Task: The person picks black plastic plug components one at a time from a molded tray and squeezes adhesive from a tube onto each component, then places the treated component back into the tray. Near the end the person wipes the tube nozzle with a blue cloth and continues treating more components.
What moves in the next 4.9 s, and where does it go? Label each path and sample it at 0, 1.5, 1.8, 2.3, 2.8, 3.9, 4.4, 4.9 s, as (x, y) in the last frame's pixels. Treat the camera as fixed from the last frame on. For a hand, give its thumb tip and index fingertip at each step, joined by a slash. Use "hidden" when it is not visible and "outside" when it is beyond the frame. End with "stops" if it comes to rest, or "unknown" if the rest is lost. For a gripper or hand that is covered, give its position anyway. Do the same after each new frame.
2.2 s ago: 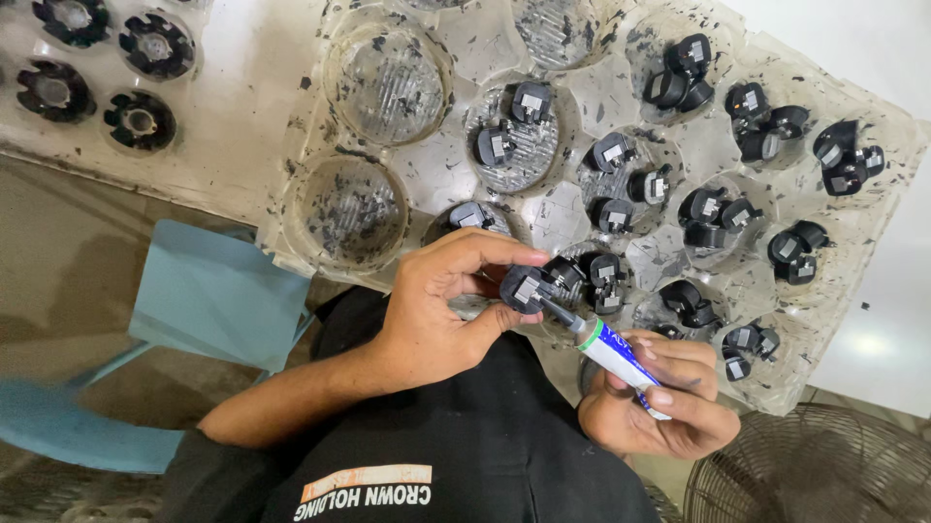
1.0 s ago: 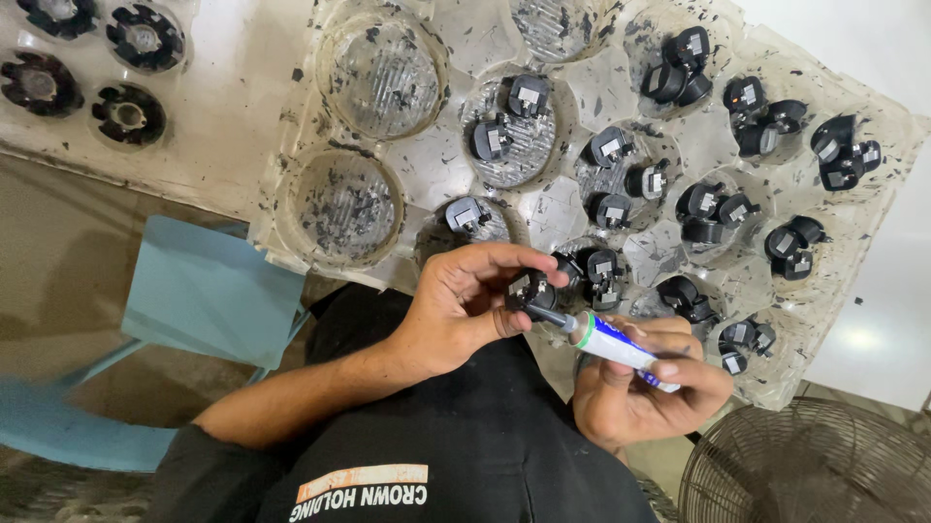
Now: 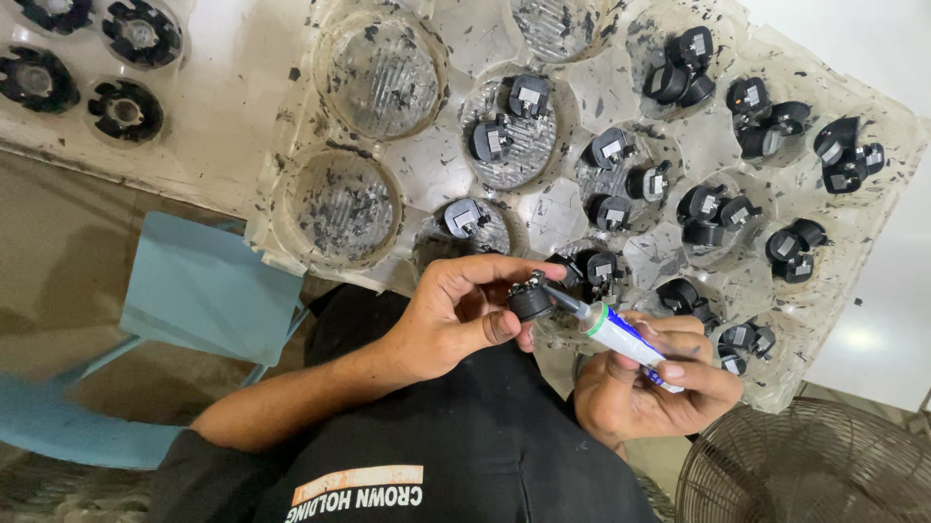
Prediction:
white and blue adhesive tube: (623, 337) (680, 358) (690, 363) (688, 355) (683, 355) (675, 371) (643, 388) (665, 432)
black plastic plug component: (529, 299) (483, 334) (513, 382) (507, 416) (511, 428) (461, 293) hidden hidden
black plastic plug component: hidden (494, 268) (494, 268) (494, 268) (494, 268) (494, 268) (494, 268) (463, 285)
left hand: (518, 324)/(553, 274) (478, 354)/(478, 303) (506, 412)/(507, 319) (490, 442)/(520, 379) (487, 466)/(520, 385) (480, 307)/(454, 286) (488, 318)/(469, 285) (511, 287)/(525, 270)
right hand: (620, 345)/(676, 366) (689, 373)/(729, 377) (698, 377)/(739, 382) (700, 370)/(742, 371) (692, 370)/(731, 374) (684, 385)/(723, 392) (649, 406)/(690, 415) (672, 448)/(711, 470)

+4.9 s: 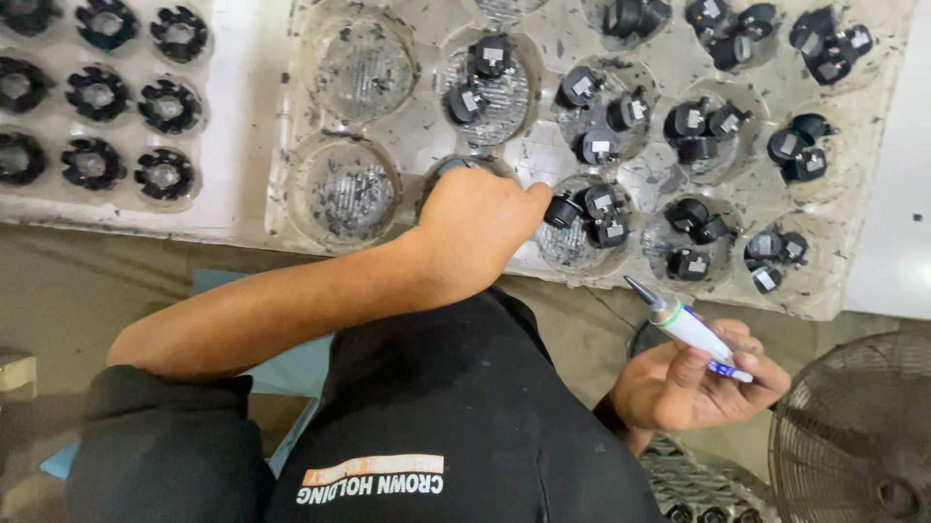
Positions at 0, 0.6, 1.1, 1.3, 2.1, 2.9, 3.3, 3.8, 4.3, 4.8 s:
white and blue adhesive tube: (692, 331) (675, 326) (587, 318) (583, 326) (556, 318) (547, 304) (547, 306) (547, 308) (574, 307) (566, 298)
black plastic plug component: (466, 234) (415, 253) (441, 264) (459, 263) (472, 262) (465, 246) (463, 243) (465, 245) (489, 273) (486, 269)
left hand: (511, 226)/(520, 205) (414, 228)/(433, 219) (456, 266)/(430, 211) (456, 272)/(447, 233) (464, 271)/(463, 221) (461, 260)/(454, 202) (458, 252)/(450, 197) (461, 257)/(454, 200) (473, 289)/(484, 233) (469, 281)/(491, 233)
right hand: (702, 343)/(748, 357) (676, 342)/(729, 346) (580, 324)/(638, 333) (573, 331)/(635, 342) (547, 319)/(600, 338) (540, 300)/(586, 322) (539, 309)/(589, 328) (538, 304)/(585, 327) (569, 313)/(621, 330) (564, 297)/(613, 319)

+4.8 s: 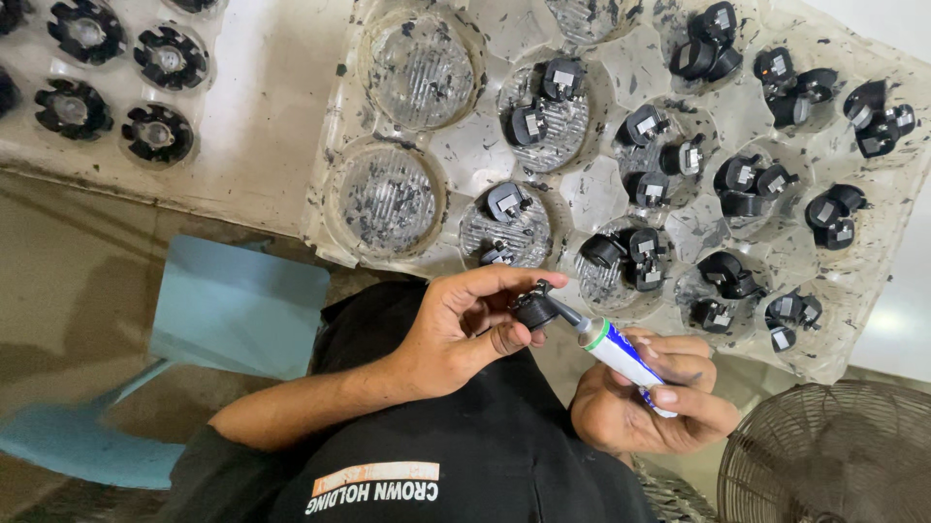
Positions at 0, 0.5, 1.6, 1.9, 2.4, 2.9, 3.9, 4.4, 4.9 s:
white and blue adhesive tube: (621, 356) (617, 344) (813, 362) (839, 360) (847, 348) (844, 338) (837, 327) (848, 346) (854, 366)
black plastic plug component: (532, 308) (524, 302) (539, 248) (530, 241) (527, 240) (527, 243) (543, 250) stops
left hand: (530, 332)/(554, 279) (515, 322)/(550, 280) (561, 273)/(580, 237) (565, 269)/(568, 239) (567, 278)/(569, 243) (567, 278)/(570, 245) (595, 295)/(595, 245) unknown
right hand: (619, 355)/(671, 387) (618, 349)/(671, 373) (819, 376)/(870, 391) (851, 376)/(901, 383) (863, 363)/(901, 371) (864, 352)/(903, 356) (854, 340)/(891, 343) (867, 363)/(905, 365) (865, 382)/(906, 390)

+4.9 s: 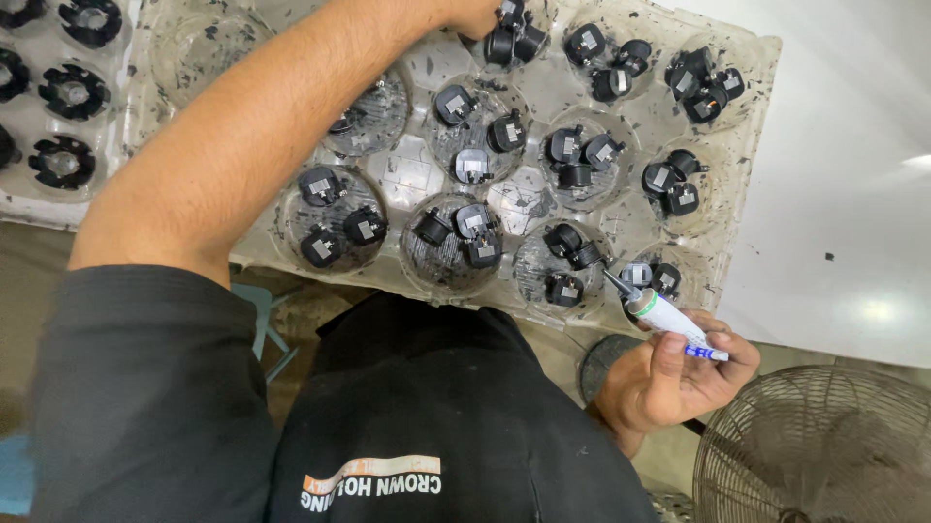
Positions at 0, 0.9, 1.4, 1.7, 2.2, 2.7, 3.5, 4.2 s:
white and blue adhesive tube: (668, 320) (598, 304) (552, 308) (547, 309) (544, 310) (544, 317) (557, 324) (555, 314)
black plastic plug component: (509, 10) (439, 255) (434, 258) (436, 256) (435, 251) (435, 256) (466, 289) (463, 278)
left hand: (510, 37)/(502, 19) (461, 293)/(446, 213) (441, 282)/(439, 230) (438, 279)/(443, 225) (442, 276)/(443, 218) (445, 283)/(440, 224) (469, 308)/(486, 258) (455, 298)/(487, 257)
right hand: (676, 335)/(715, 339) (589, 312)/(646, 314) (544, 318)/(600, 327) (538, 306)/(591, 323) (534, 315)/(584, 328) (534, 323)/(584, 335) (549, 321)/(601, 347) (554, 312)/(602, 333)

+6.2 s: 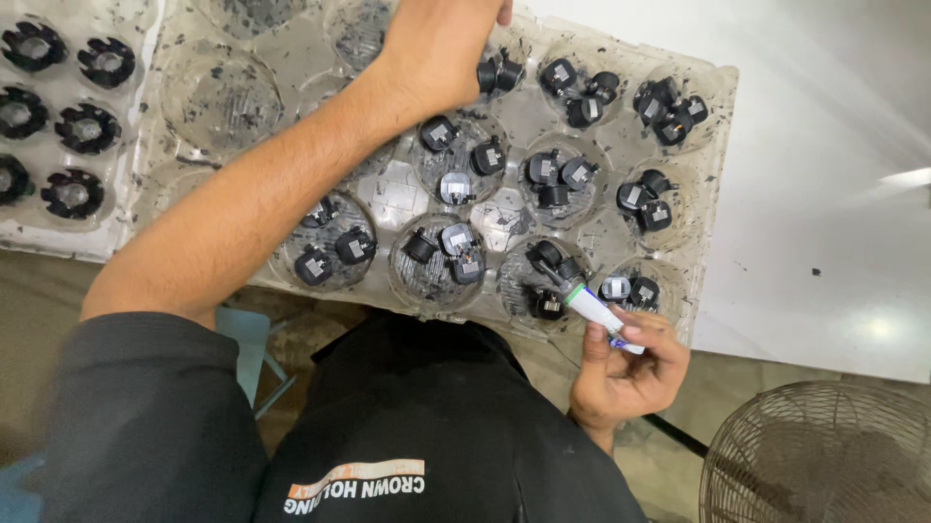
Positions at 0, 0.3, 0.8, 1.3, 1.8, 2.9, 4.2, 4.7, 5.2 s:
white and blue adhesive tube: (596, 311) (578, 318) (592, 311) (547, 334) (541, 340) (533, 329) (543, 310) (618, 320) (605, 336)
black plastic plug component: (486, 74) (476, 130) (452, 257) (450, 276) (458, 279) (460, 272) (469, 282) (442, 145) (463, 61)
left hand: (471, 81)/(494, 31) (481, 88)/(497, 44) (455, 275)/(451, 225) (451, 300)/(446, 248) (454, 297)/(455, 247) (464, 298)/(460, 238) (447, 293)/(474, 258) (425, 168)/(437, 121) (466, 79)/(449, 52)
right hand: (596, 322)/(636, 332) (578, 329)/(615, 341) (587, 326)/(637, 327) (543, 341)/(593, 350) (536, 357)/(579, 356) (524, 331)/(568, 344) (539, 312)/(587, 328) (609, 326)/(662, 342) (603, 346)/(648, 359)

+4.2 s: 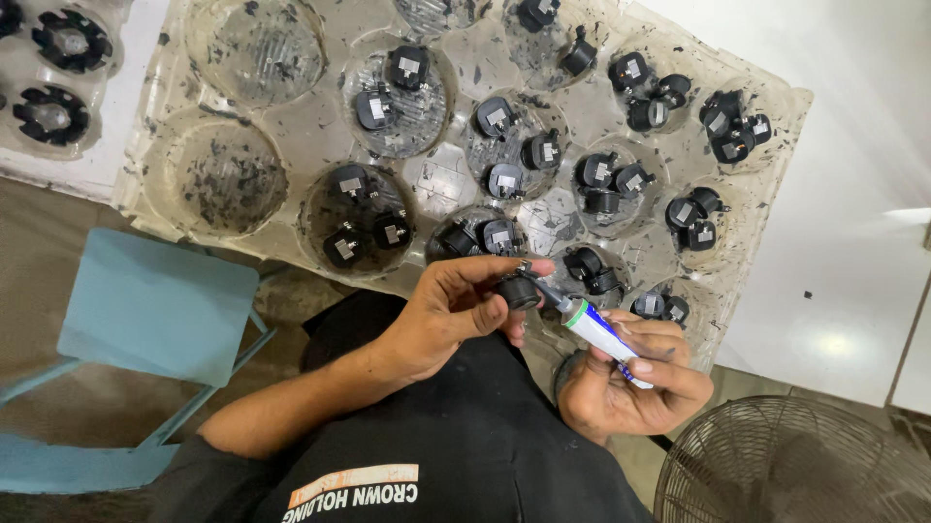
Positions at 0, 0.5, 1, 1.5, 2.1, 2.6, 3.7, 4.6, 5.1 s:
white and blue adhesive tube: (602, 337) (672, 353) (656, 368) (655, 355) (651, 353) (650, 353) (612, 356) (588, 364) (588, 363)
black plastic plug component: (518, 291) (507, 136) (528, 36) (544, 43) hidden hidden (524, 52) stops
black plastic plug component: (579, 57) (579, 57) (579, 57) (579, 57) hidden hidden (508, 289) (511, 282) (510, 279)
left hand: (503, 306)/(531, 269) (493, 163)/(519, 113) (533, 60)/(520, 25) (552, 79)/(545, 6) (584, 44)/(601, 28) unknown
right hand: (599, 339)/(648, 363) (665, 360)/(715, 382) (655, 379)/(698, 398) (656, 367)/(699, 383) (653, 363)/(693, 379) (655, 366)/(695, 379) (601, 356)/(657, 378) (582, 364)/(629, 390) (588, 358)/(631, 391)

